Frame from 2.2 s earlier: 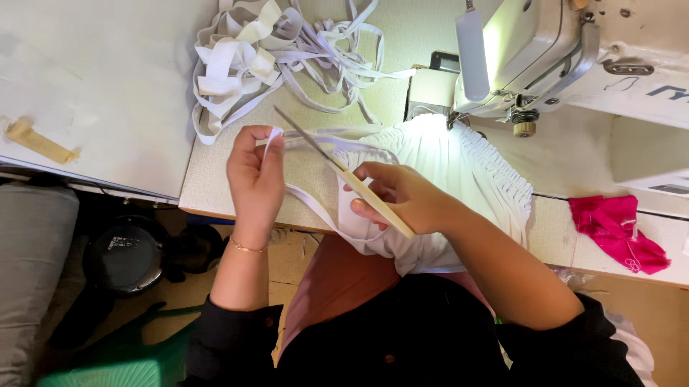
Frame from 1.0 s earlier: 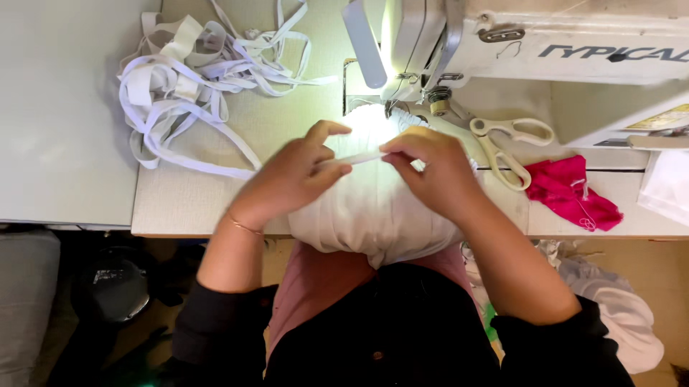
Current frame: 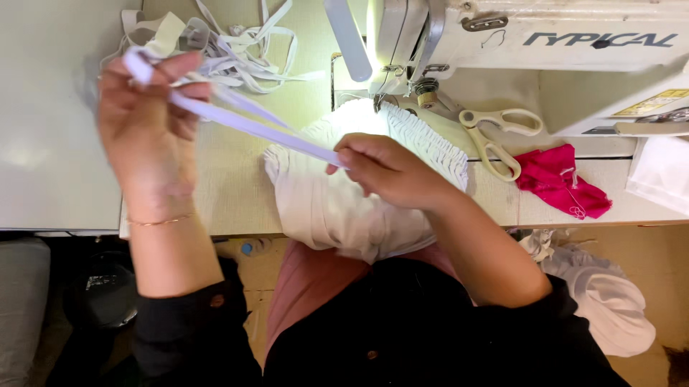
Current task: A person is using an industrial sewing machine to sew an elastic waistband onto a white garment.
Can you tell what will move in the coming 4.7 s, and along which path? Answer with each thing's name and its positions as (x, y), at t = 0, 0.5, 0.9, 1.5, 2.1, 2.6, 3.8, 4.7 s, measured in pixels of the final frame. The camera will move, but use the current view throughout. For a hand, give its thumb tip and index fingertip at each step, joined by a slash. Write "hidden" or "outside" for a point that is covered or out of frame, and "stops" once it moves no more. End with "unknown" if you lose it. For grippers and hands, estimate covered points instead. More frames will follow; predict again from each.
cream-handled scissors: (480, 127) (480, 127) (476, 122) (498, 138) (382, 193) (395, 199) (501, 108) (501, 108)
white drawstring strip: (231, 118) (255, 126) (250, 118) (252, 117) (238, 120) (244, 124) (371, 147) (413, 146)
left hand: (175, 73)/(153, 65) (361, 153)/(369, 154) (339, 156)/(336, 162) (320, 144)/(321, 155) (317, 147)/(324, 155) (323, 153)/(331, 155) (301, 154)/(296, 166) (398, 245)/(397, 219)
right hand: (341, 154)/(329, 173) (380, 154)/(381, 159) (491, 137)/(493, 115) (524, 161)/(511, 119) (393, 210)/(377, 209) (401, 230)/(397, 206) (453, 142)/(457, 140) (451, 130)/(446, 128)

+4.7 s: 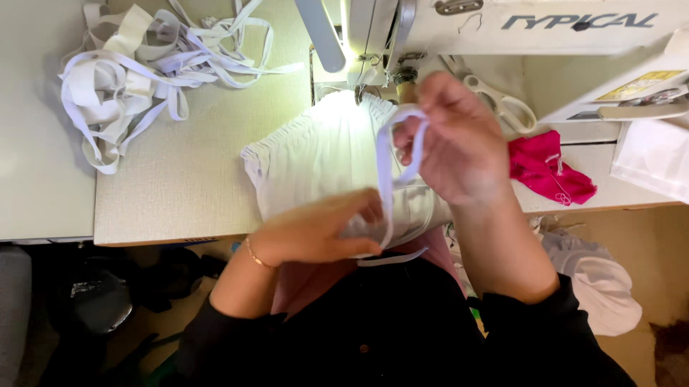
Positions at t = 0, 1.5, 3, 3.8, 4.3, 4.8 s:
white garment with elastic waistband: (339, 167) (339, 167) (339, 167) (339, 167) (339, 167) (366, 154)
white drawstring strip: (388, 140) (286, 121) (270, 132) (387, 271) (367, 121) (362, 113)
left hand: (380, 242)/(379, 215) (236, 68)/(240, 56) (206, 62)/(199, 64) (377, 213)/(383, 214) (351, 115)/(346, 124) (340, 103)/(335, 105)
right hand: (426, 121)/(420, 120) (333, 213)/(330, 203) (348, 230)/(340, 225) (397, 212)/(389, 207) (380, 114)/(384, 121) (376, 112)/(383, 113)

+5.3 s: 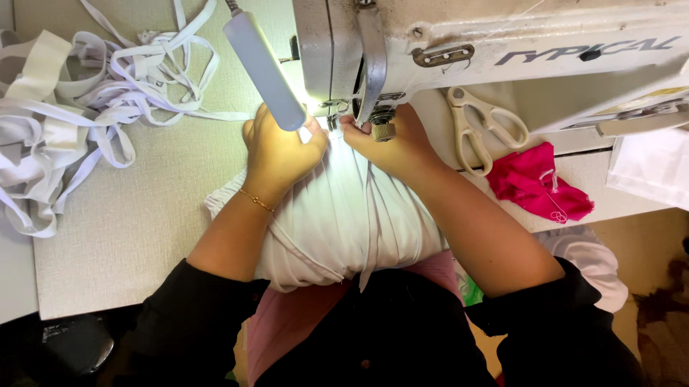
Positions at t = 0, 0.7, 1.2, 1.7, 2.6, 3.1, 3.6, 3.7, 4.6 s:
left hand: (314, 130)/(304, 120) (317, 129)/(304, 118) (320, 129)/(307, 116) (319, 129)/(308, 124) (317, 138)/(313, 137) (317, 133)/(315, 133) (318, 123)/(309, 126) (317, 123)/(310, 127) (315, 122)/(306, 132)
right hand: (351, 132)/(364, 138) (350, 132)/(360, 131) (351, 130)/(360, 126) (346, 130)/(360, 114) (357, 133)/(354, 128) (354, 129)/(350, 124) (351, 120)/(359, 113) (373, 138)/(385, 119) (560, 159)/(583, 138)

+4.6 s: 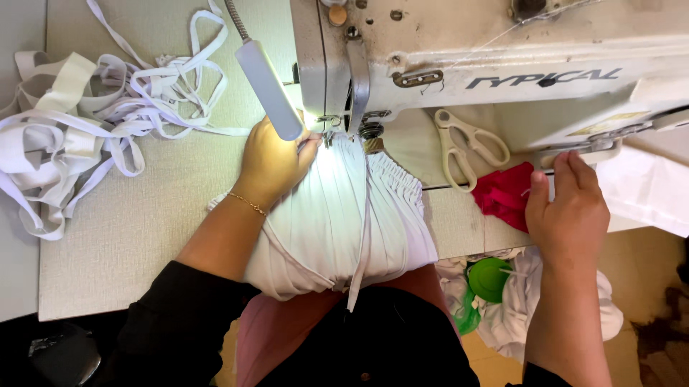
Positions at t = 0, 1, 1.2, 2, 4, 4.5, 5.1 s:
cream-handled scissors: (458, 131) (458, 131) (458, 131) (458, 131) (458, 131) (461, 138) (384, 245)
white garment with elastic waistband: (339, 215) (336, 213) (337, 212) (326, 216) (292, 270) (289, 276) (291, 276)
white drawstring strip: (367, 210) (367, 205) (367, 204) (363, 234) hidden hidden hidden
left hand: (313, 134)/(305, 143) (319, 139)/(311, 146) (315, 142)/(312, 147) (313, 150)/(313, 152) (259, 248)/(304, 238) (300, 233)/(300, 237) (309, 225)/(301, 234)
right hand: (542, 171)/(563, 152) (531, 167)/(544, 152) (513, 170)/(512, 164) (348, 204)/(345, 161) outside (479, 167)/(474, 133) (418, 261)/(394, 233)

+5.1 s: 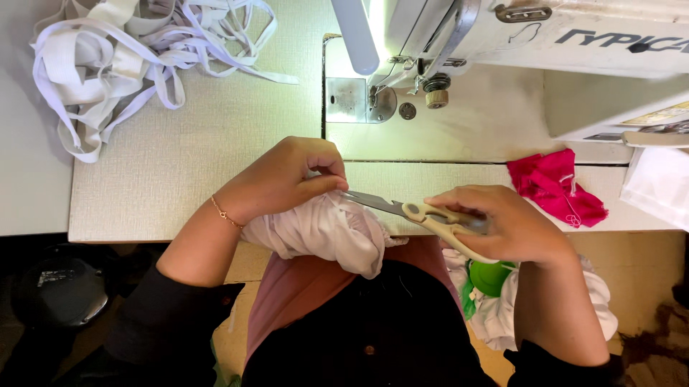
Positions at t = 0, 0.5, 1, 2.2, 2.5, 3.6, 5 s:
cream-handled scissors: (418, 214) (415, 216) (412, 222) (411, 209) (425, 205) (393, 239) (386, 232)
white garment with elastic waistband: (323, 231) (326, 233) (322, 240) (322, 235) (318, 241) (316, 240) (311, 242)
left hand: (347, 183)/(337, 191) (345, 176)/(345, 184) (328, 197)/(343, 191) (334, 183)/(343, 191) (311, 230)/(310, 209) (305, 239)/(301, 250) (291, 231)/(283, 256)
right hand: (447, 236)/(425, 206) (440, 240)/(426, 209) (451, 237)/(425, 214) (452, 220)/(421, 200) (448, 239)/(424, 202) (416, 267)/(398, 233) (424, 254)/(395, 223)

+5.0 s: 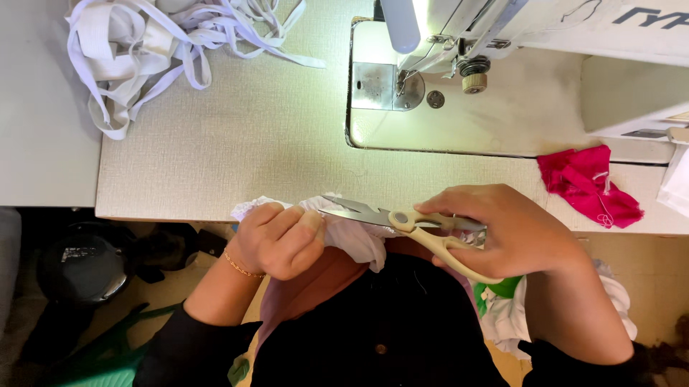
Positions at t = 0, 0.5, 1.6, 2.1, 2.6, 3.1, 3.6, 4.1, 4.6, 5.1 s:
cream-handled scissors: (409, 223) (411, 201) (461, 162) stops
white garment with elastic waistband: (332, 229) (329, 229) (368, 225) (417, 249) (385, 224) (393, 263) (373, 195) (371, 195) (370, 202) (365, 204)
left hand: (313, 217)/(303, 242) (314, 237)/(312, 238) (346, 222)/(322, 218) (279, 211)/(204, 184) (212, 185)/(173, 177) (201, 267)/(106, 246) (276, 151)/(257, 148) (354, 147)/(347, 125) (367, 158)/(362, 152) (344, 132)/(346, 131)
right hand: (446, 247)/(417, 214) (438, 228)/(415, 197) (408, 189)/(405, 200) (607, 208)/(650, 230) (575, 208)/(595, 208) (620, 248)/(645, 227) (470, 159)/(497, 121) (422, 145)/(438, 134) (374, 134)/(380, 149) (379, 143)/(385, 152)

